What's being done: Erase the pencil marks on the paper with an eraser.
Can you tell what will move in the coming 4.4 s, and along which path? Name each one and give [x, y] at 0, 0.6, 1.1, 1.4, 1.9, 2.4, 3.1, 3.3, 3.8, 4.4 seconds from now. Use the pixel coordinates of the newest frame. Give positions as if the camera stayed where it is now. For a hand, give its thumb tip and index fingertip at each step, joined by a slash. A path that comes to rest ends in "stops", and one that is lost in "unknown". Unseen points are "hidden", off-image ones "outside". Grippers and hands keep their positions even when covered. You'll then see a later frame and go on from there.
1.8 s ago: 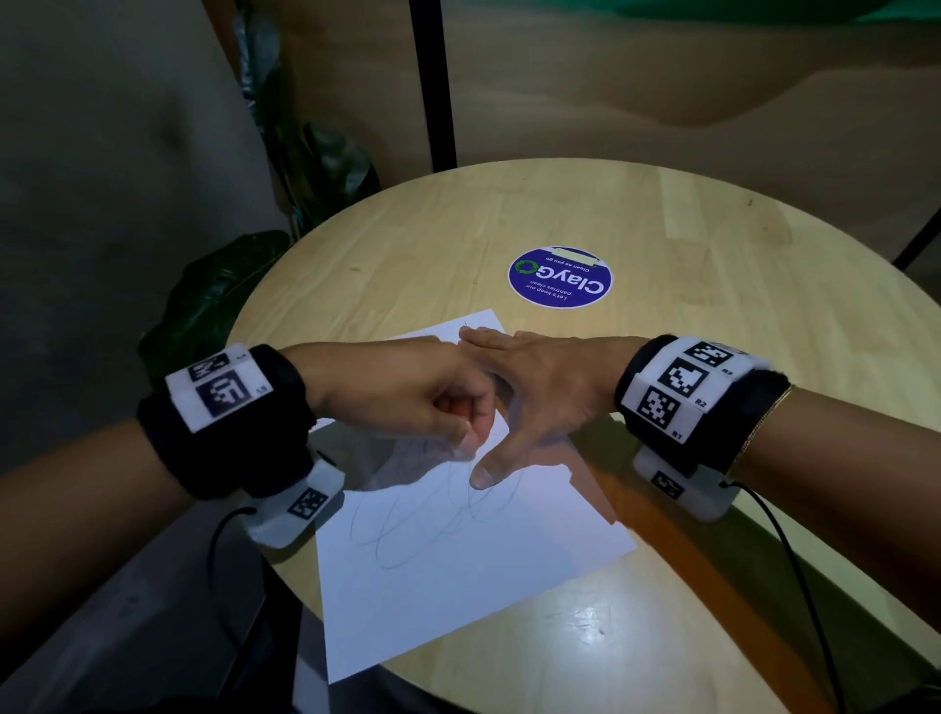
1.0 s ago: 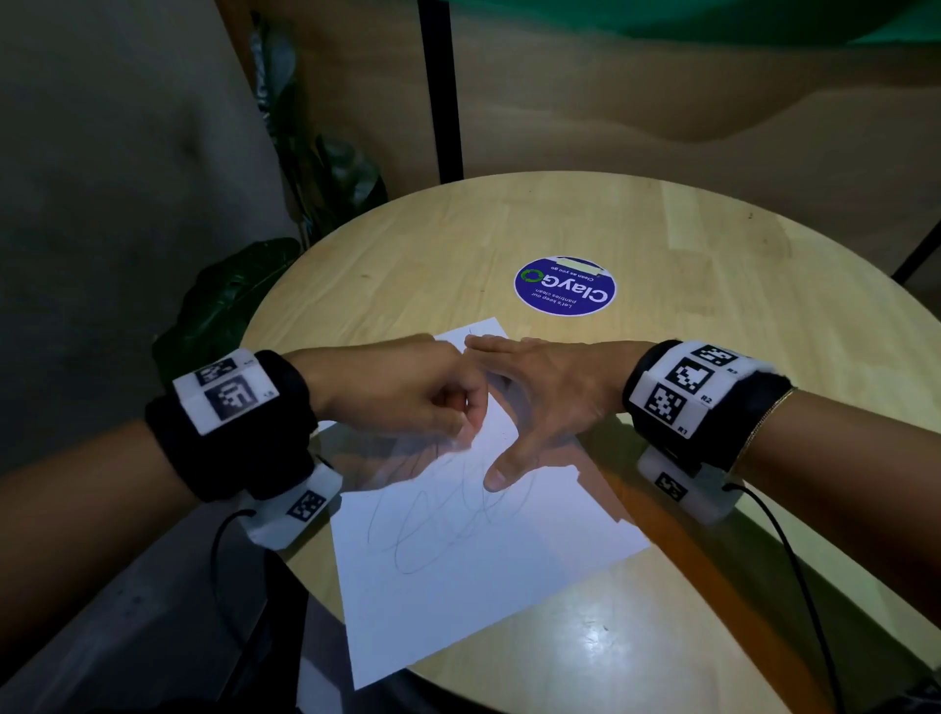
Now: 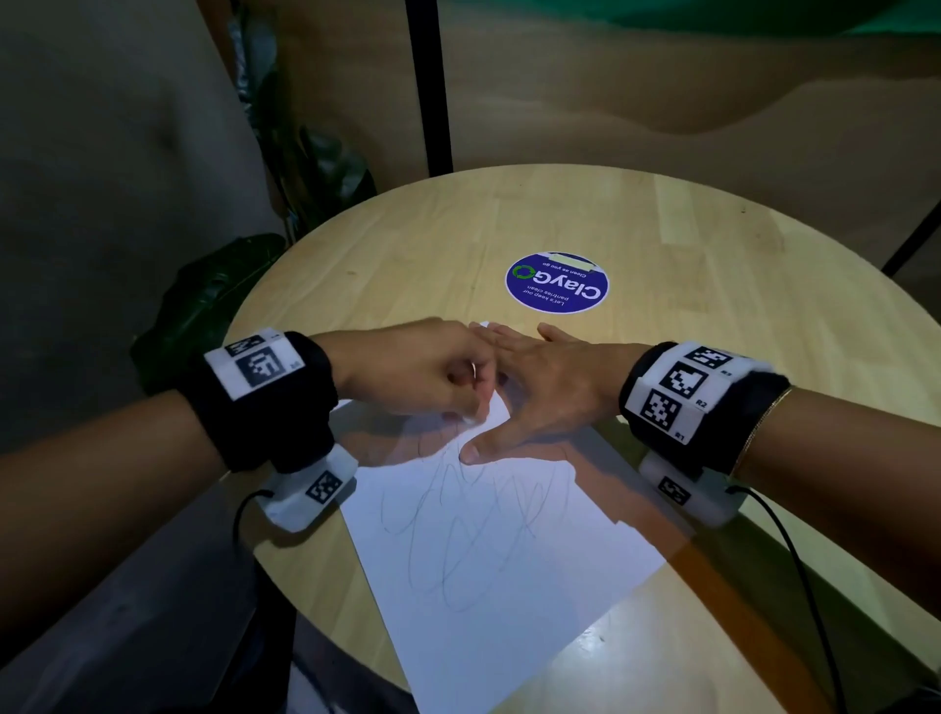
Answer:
small white eraser: [472, 421] [464, 434] [454, 402] [452, 412] [444, 405] [453, 419] [449, 407] [441, 401] [444, 439] [441, 437]
left hand: [476, 403]/[475, 404] [472, 416]/[466, 411] [461, 396]/[457, 394] [459, 404]/[454, 401] [458, 395]/[455, 397] [460, 404]/[462, 406] [458, 395]/[459, 401] [452, 391]/[454, 396] [452, 423]/[453, 425] [450, 421]/[448, 420]
right hand: [465, 454]/[452, 348] [467, 454]/[456, 346] [468, 461]/[462, 338] [467, 460]/[463, 337] [463, 438]/[448, 345] [466, 463]/[441, 377] [466, 466]/[442, 378] [459, 464]/[438, 377] [469, 466]/[441, 365] [458, 460]/[432, 376]

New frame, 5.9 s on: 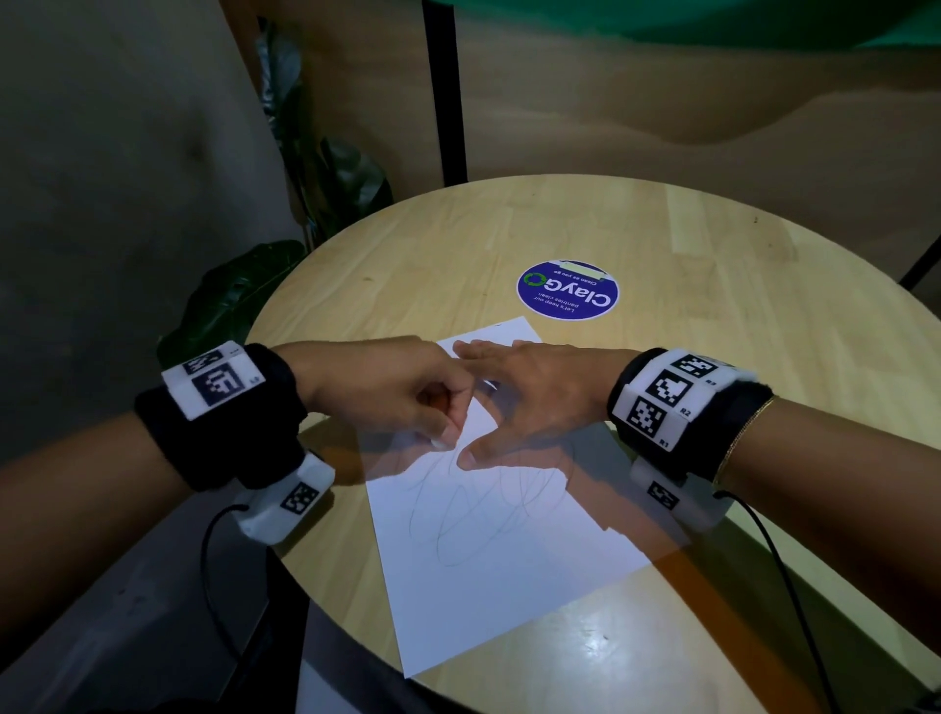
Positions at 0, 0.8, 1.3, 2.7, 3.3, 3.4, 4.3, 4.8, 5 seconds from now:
white sheet of paper: [478, 474] [478, 474] [482, 456] [497, 450] stops
small white eraser: [441, 445] [450, 448] [432, 397] [416, 396] [414, 416] [410, 451] [408, 473] [419, 459] [415, 427]
left hand: [455, 430]/[452, 432] [459, 434]/[456, 435] [442, 385]/[438, 389] [431, 391]/[428, 392] [422, 405]/[422, 411] [420, 433]/[422, 440] [422, 458]/[408, 453] [428, 448]/[420, 445] [427, 424]/[424, 423]
right hand: [460, 464]/[441, 397] [458, 478]/[438, 392] [461, 450]/[441, 370] [466, 450]/[426, 374] [438, 467]/[412, 388] [439, 467]/[413, 382] [436, 467]/[417, 374] [444, 491]/[418, 387] [442, 491]/[414, 396]

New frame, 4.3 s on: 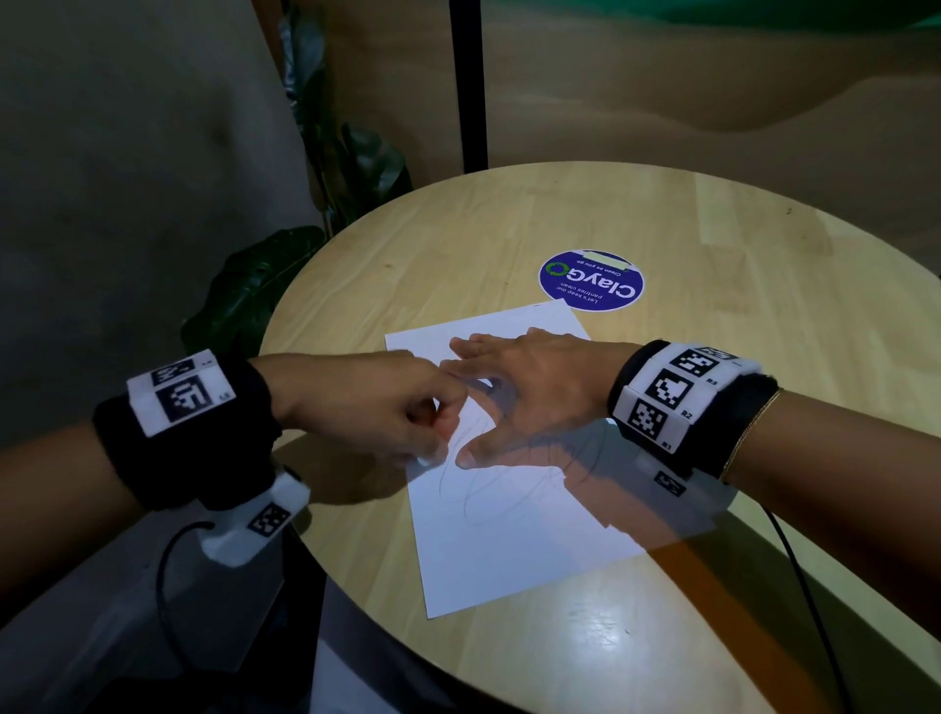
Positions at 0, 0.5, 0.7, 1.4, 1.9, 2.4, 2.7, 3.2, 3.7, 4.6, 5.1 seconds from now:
white sheet of paper: [519, 440] [519, 440] [519, 440] [519, 440] [519, 440] [520, 441] [531, 432] [525, 421] [525, 421] [522, 420] [520, 413]
small white eraser: [429, 461] [441, 446] [437, 415] [436, 460] [426, 410] [448, 432] [465, 458] [482, 404] [486, 414] [474, 442] [468, 487]
left hand: [443, 446]/[430, 440] [450, 436]/[442, 433] [449, 412]/[446, 411] [446, 444]/[441, 445] [439, 402]/[435, 406] [459, 424]/[460, 422] [473, 442]/[475, 441] [489, 397]/[486, 393] [497, 404]/[490, 400] [484, 432]/[480, 436] [476, 468]/[473, 473]
right hand: [457, 456]/[438, 362] [466, 480]/[439, 375] [464, 480]/[435, 384] [468, 483]/[438, 379] [469, 482]/[436, 367] [466, 476]/[457, 391] [489, 473]/[458, 367] [495, 466]/[467, 382] [500, 467]/[466, 369] [497, 459]/[481, 339] [495, 448]/[481, 333]

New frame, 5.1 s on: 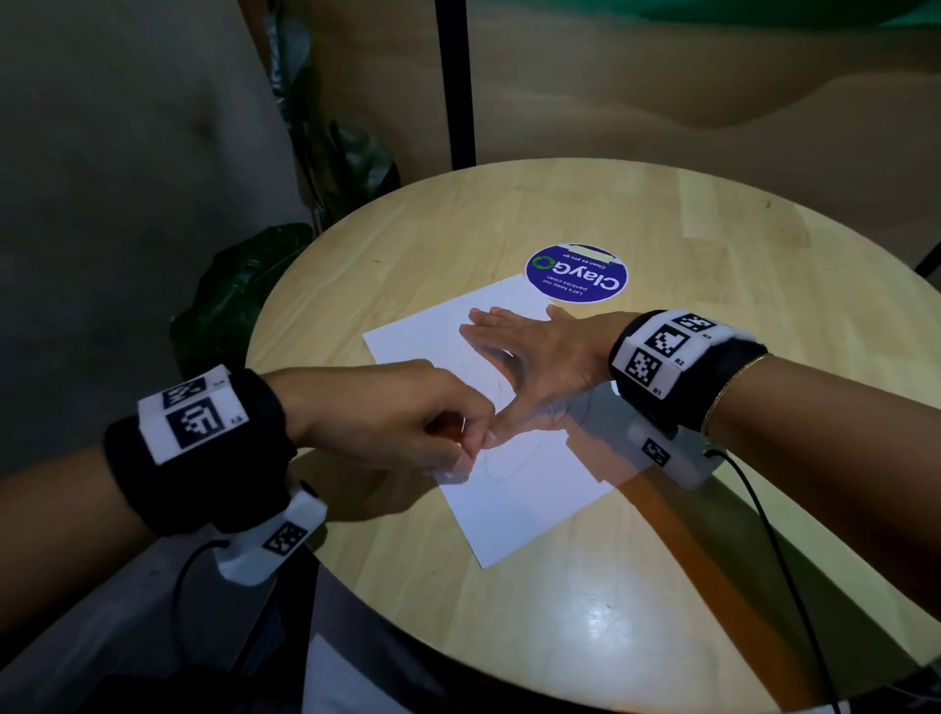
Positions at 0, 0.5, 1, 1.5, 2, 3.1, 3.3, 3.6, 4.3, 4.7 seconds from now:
small white eraser: [454, 476] [472, 355] [466, 392] [451, 441] [477, 426] [520, 378] [503, 409] [500, 400] [506, 370] [495, 398]
left hand: [462, 457]/[460, 461] [472, 356]/[462, 353] [455, 467]/[490, 378] [454, 471]/[454, 407] [462, 471]/[429, 412] [467, 471]/[431, 416] [470, 470]/[430, 416] [470, 470]/[430, 413] [467, 475]/[429, 420] [463, 480]/[437, 418]
right hand: [481, 438]/[468, 327] [464, 367]/[467, 366] [474, 396]/[483, 413] [461, 435]/[470, 456] [489, 420]/[507, 432] [537, 376]/[554, 387] [521, 404]/[540, 416] [513, 395]/[529, 411] [519, 368]/[538, 380] [508, 388]/[537, 401]

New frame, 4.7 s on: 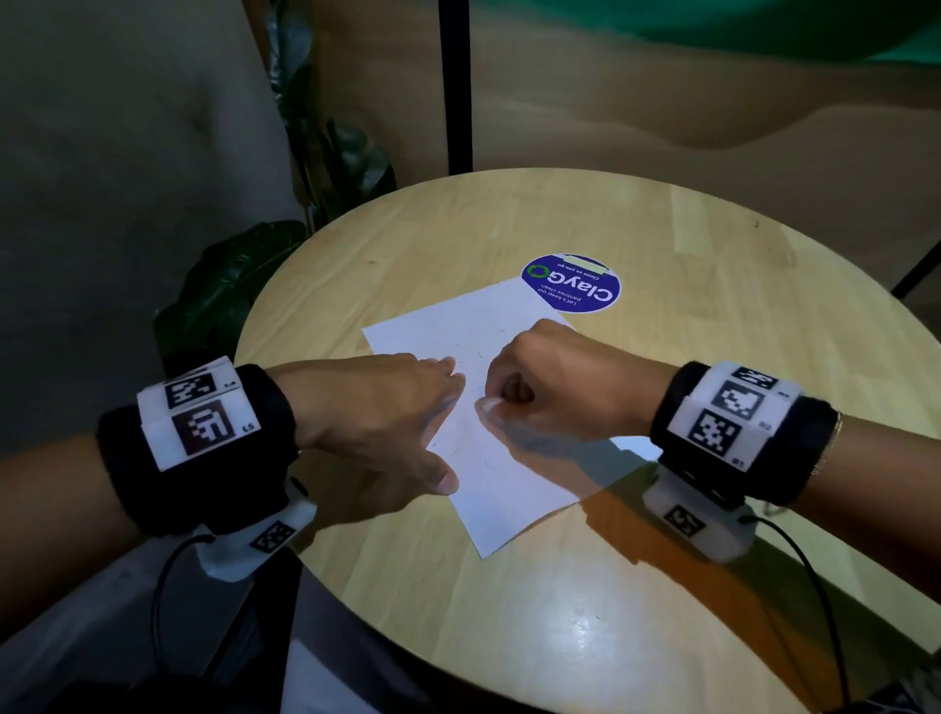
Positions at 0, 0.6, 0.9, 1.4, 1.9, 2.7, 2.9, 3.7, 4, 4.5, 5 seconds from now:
small white eraser: [488, 403] [517, 371] [480, 336] [476, 394] [471, 368] [478, 385] [485, 398] [473, 361] [476, 357] [496, 392] [506, 374]
left hand: [454, 484]/[429, 421] [477, 400]/[485, 335] [485, 349]/[482, 342] [482, 383]/[479, 380] [478, 361]/[477, 360] [484, 381]/[478, 374] [493, 384]/[485, 377] [482, 358]/[477, 356] [487, 350]/[483, 349] [501, 383]/[493, 378] [512, 366]/[500, 358]
right hand: [501, 394]/[529, 407] [519, 368]/[535, 354] [495, 343]/[514, 329] [482, 423]/[480, 333] [482, 421]/[476, 330] [481, 424]/[478, 330] [479, 424]/[476, 333] [481, 422]/[485, 327] [497, 420]/[495, 332] stops

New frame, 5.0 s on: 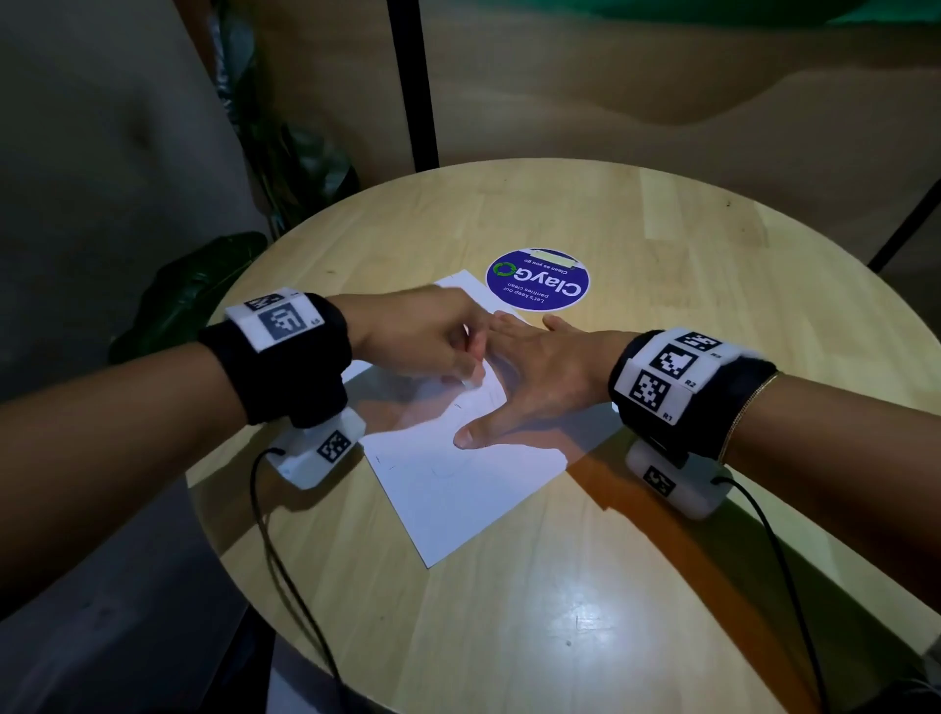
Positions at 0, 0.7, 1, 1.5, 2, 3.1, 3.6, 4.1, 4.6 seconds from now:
white sheet of paper: [454, 400] [439, 388] [444, 381] stops
small white eraser: [470, 383] [455, 388] [467, 392] [469, 388] [475, 442] [459, 421] [486, 402] [469, 453] [482, 380]
left hand: [477, 373]/[463, 366] [457, 380]/[450, 378] [468, 383]/[463, 379] [474, 384]/[470, 383] [477, 423]/[471, 418] [468, 410]/[471, 416] [494, 394]/[496, 396] [482, 435]/[482, 441] [491, 370]/[488, 375]
right hand: [458, 437]/[460, 333] [475, 418]/[476, 367] [482, 460]/[463, 344] [480, 456]/[460, 356] [477, 453]/[485, 361] [474, 460]/[471, 342] [476, 462]/[474, 341] [480, 465]/[491, 331] [484, 459]/[475, 336]

